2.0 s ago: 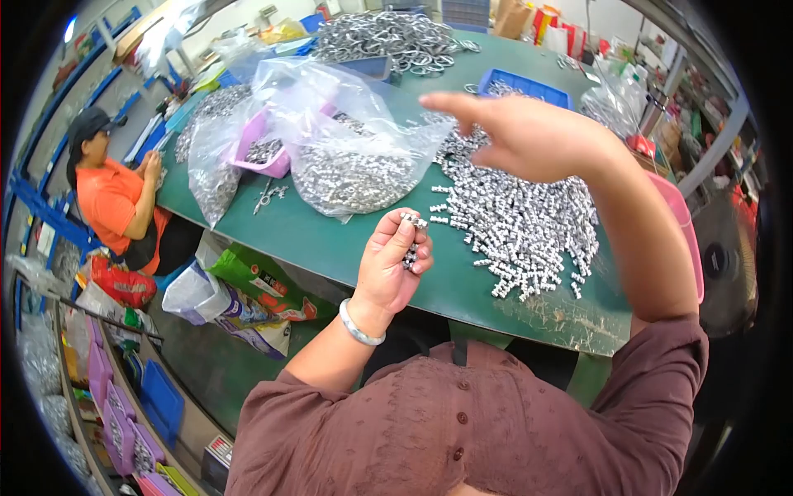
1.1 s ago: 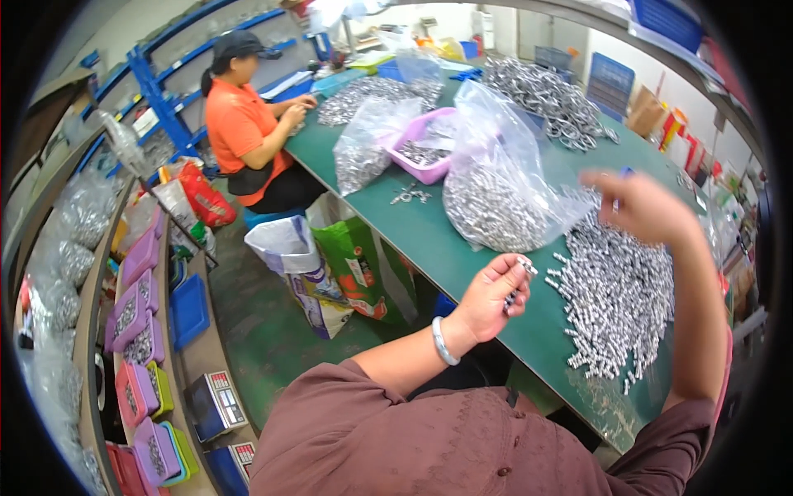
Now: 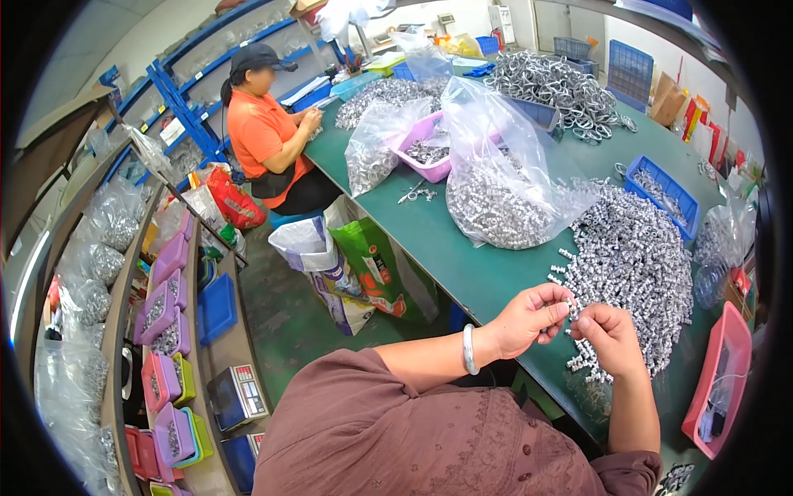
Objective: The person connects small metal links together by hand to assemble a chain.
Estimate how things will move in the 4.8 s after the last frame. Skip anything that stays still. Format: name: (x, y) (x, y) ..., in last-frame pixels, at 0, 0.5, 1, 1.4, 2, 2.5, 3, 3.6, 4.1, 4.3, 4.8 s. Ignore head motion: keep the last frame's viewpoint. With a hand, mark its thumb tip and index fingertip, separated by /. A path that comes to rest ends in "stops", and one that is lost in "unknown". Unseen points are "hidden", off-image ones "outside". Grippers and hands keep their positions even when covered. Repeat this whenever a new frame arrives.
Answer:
small silver metal link: (572, 309) (525, 286) (526, 286) (528, 285) (524, 282) (532, 284) (524, 281) (523, 284) (579, 284) (587, 281) (581, 283)
left hand: (566, 304)/(570, 305) (521, 283)/(523, 284) (522, 284)/(525, 287) (524, 284)/(527, 286) (520, 279)/(523, 281) (530, 281)/(531, 284) (519, 279)/(522, 279) (518, 281)/(522, 281) (570, 278)/(576, 277) stops
right hand: (581, 321)/(578, 330) (629, 203)/(602, 133) (531, 85)/(494, 41) (537, 83)/(499, 33) (602, 149)/(596, 113) (478, 340)/(416, 330) (618, 82)/outside (599, 334)/(584, 294) (596, 293)/(588, 289) (601, 295)/(593, 291) (590, 296)/(584, 293)

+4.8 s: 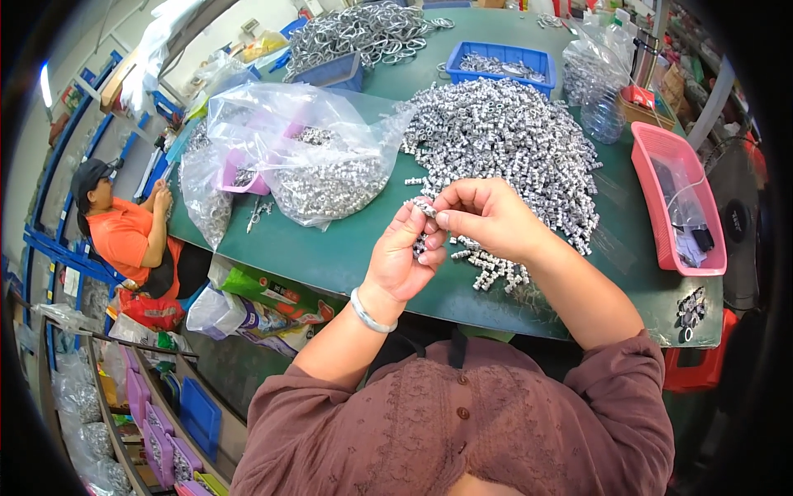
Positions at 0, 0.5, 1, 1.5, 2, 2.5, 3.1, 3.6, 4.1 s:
handful of small metal links: (419, 247) (417, 248) (425, 246) (429, 250) (418, 246) (407, 242) (406, 261) (418, 278) (421, 275)
small silver metal link: hidden hidden hidden hidden hidden hidden (454, 255) (439, 239) (437, 242)
left hand: (413, 205)/(422, 206) (418, 212)/(424, 206) (423, 207)/(429, 205) (423, 210)/(434, 208) (420, 218)/(422, 209) (432, 229)/(425, 216) (402, 235)/(410, 232) (419, 247)/(429, 252) (419, 239)/(432, 246)
right hand: (442, 216)/(434, 217) (443, 215)/(435, 221) (448, 213)/(440, 217) (445, 223)/(439, 218) (445, 224)/(439, 215) (443, 226)/(436, 223) (463, 255)/(461, 248) (446, 245)/(442, 240) (442, 249)/(438, 238)

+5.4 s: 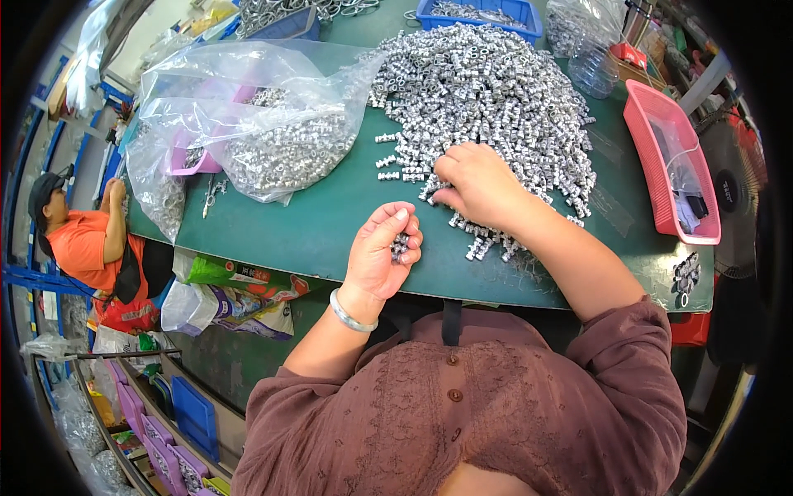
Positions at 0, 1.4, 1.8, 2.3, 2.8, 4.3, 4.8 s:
small silver metal link: (432, 198) (415, 207) (407, 208) (405, 206) hidden hidden hidden
left hand: (400, 212)/(406, 209) (396, 202)/(412, 195) (393, 201)/(409, 197) (392, 202)/(408, 197) (382, 206)/(390, 197) (397, 193)/(415, 207) (394, 193)/(412, 203)
right hand: (441, 197)/(445, 180) (441, 208)/(438, 200) (444, 209)/(437, 201) (446, 206)/(441, 201) (441, 205)/(433, 197) (436, 199)/(420, 186) (437, 200)/(426, 192)

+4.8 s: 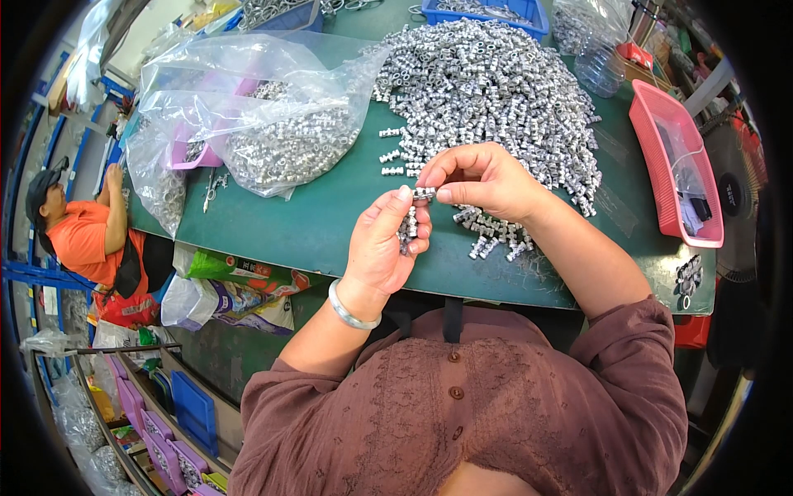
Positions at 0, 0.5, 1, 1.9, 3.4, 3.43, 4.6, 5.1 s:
handful of small metal links: (408, 229) (408, 230) (408, 231) (252, 54) hidden hidden hidden hidden
small silver metal link: hidden hidden hidden (480, 156) (450, 231) (450, 231) hidden hidden
small silver metal link: hidden hidden hidden hidden (470, 248) (470, 248) (465, 269) (463, 269)
left hand: (399, 188)/(417, 199) (398, 187)/(415, 199) (402, 190)/(411, 200) (251, 30)/(256, 33) (436, 227)/(447, 225) (435, 227)/(447, 225) (449, 266)/(448, 248) (453, 284)/(453, 261)
right hand: (443, 197)/(432, 188) (442, 199)/(433, 188) (440, 197)/(434, 190) (489, 163)/(486, 158) (486, 258)/(484, 244) (486, 258)/(484, 244) (473, 261)/(472, 255) (477, 275)/(478, 267)

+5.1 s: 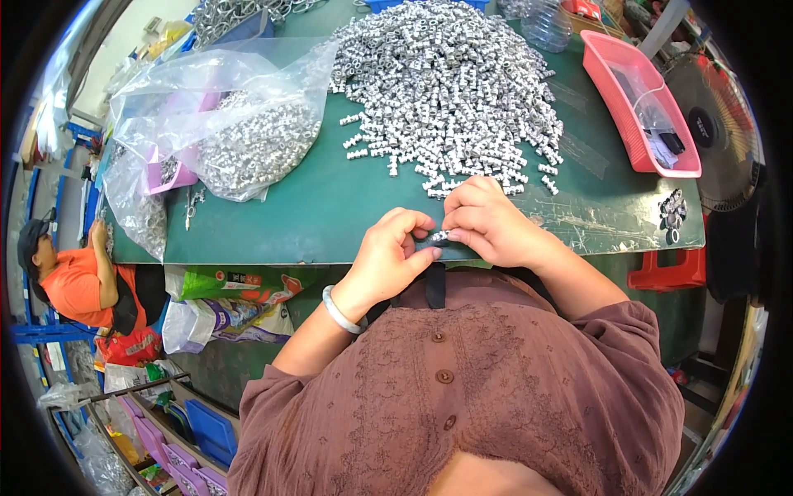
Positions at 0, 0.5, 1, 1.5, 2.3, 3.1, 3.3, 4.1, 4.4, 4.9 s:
small silver metal link: (440, 236) (424, 220) (419, 212) hidden hidden hidden hidden hidden hidden hidden
small bunch of metal links: hidden hidden (400, 251) (413, 251) (421, 242) hidden hidden hidden hidden hidden
left hand: (434, 252)/(429, 229) (415, 220)/(421, 213) (406, 208)/(415, 211) (423, 209)/(430, 212) (429, 205)/(436, 209) (436, 208)/(440, 215) (452, 224)/(454, 226) (453, 223)/(450, 223) (449, 219)/(453, 227) (444, 219)/(454, 229)
right hand: (455, 238)/(454, 231) (471, 218)/(466, 207) (470, 216)/(469, 209) (465, 215)/(469, 207) (470, 219)/(465, 201) (468, 213)/(460, 202) (467, 207)/(451, 199) (466, 222)/(450, 210) stops

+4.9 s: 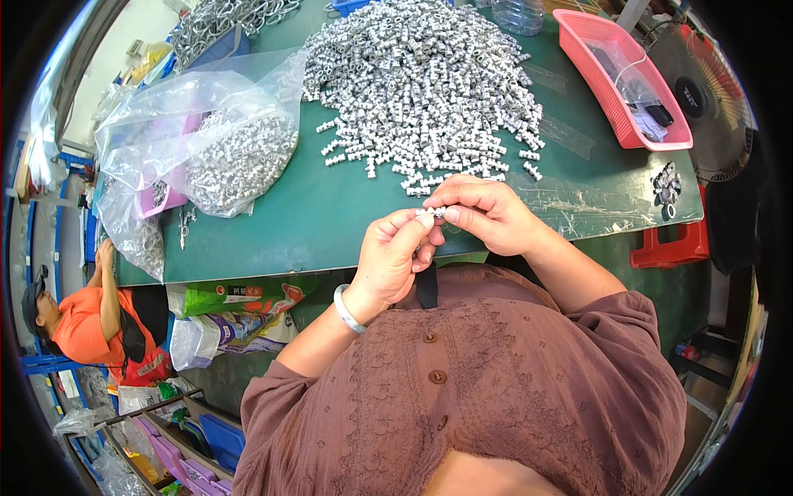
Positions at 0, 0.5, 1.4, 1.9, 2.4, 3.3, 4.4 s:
small silver metal link: (431, 212) (433, 211) (426, 216) (423, 211) (419, 200) (423, 201) (416, 202)
small silver metal link: hidden hidden (467, 203) (448, 205) (441, 207) stops
left hand: (424, 216)/(435, 226) (418, 215)/(436, 217) (412, 214)/(432, 219) (406, 207)/(430, 215) (400, 201)/(423, 204) (408, 203)/(426, 209) (404, 207)/(421, 198)
right hand: (448, 212)/(433, 208) (447, 210)/(438, 205) (483, 199)/(482, 195) (469, 208)/(468, 201) (459, 211)/(455, 192) stops

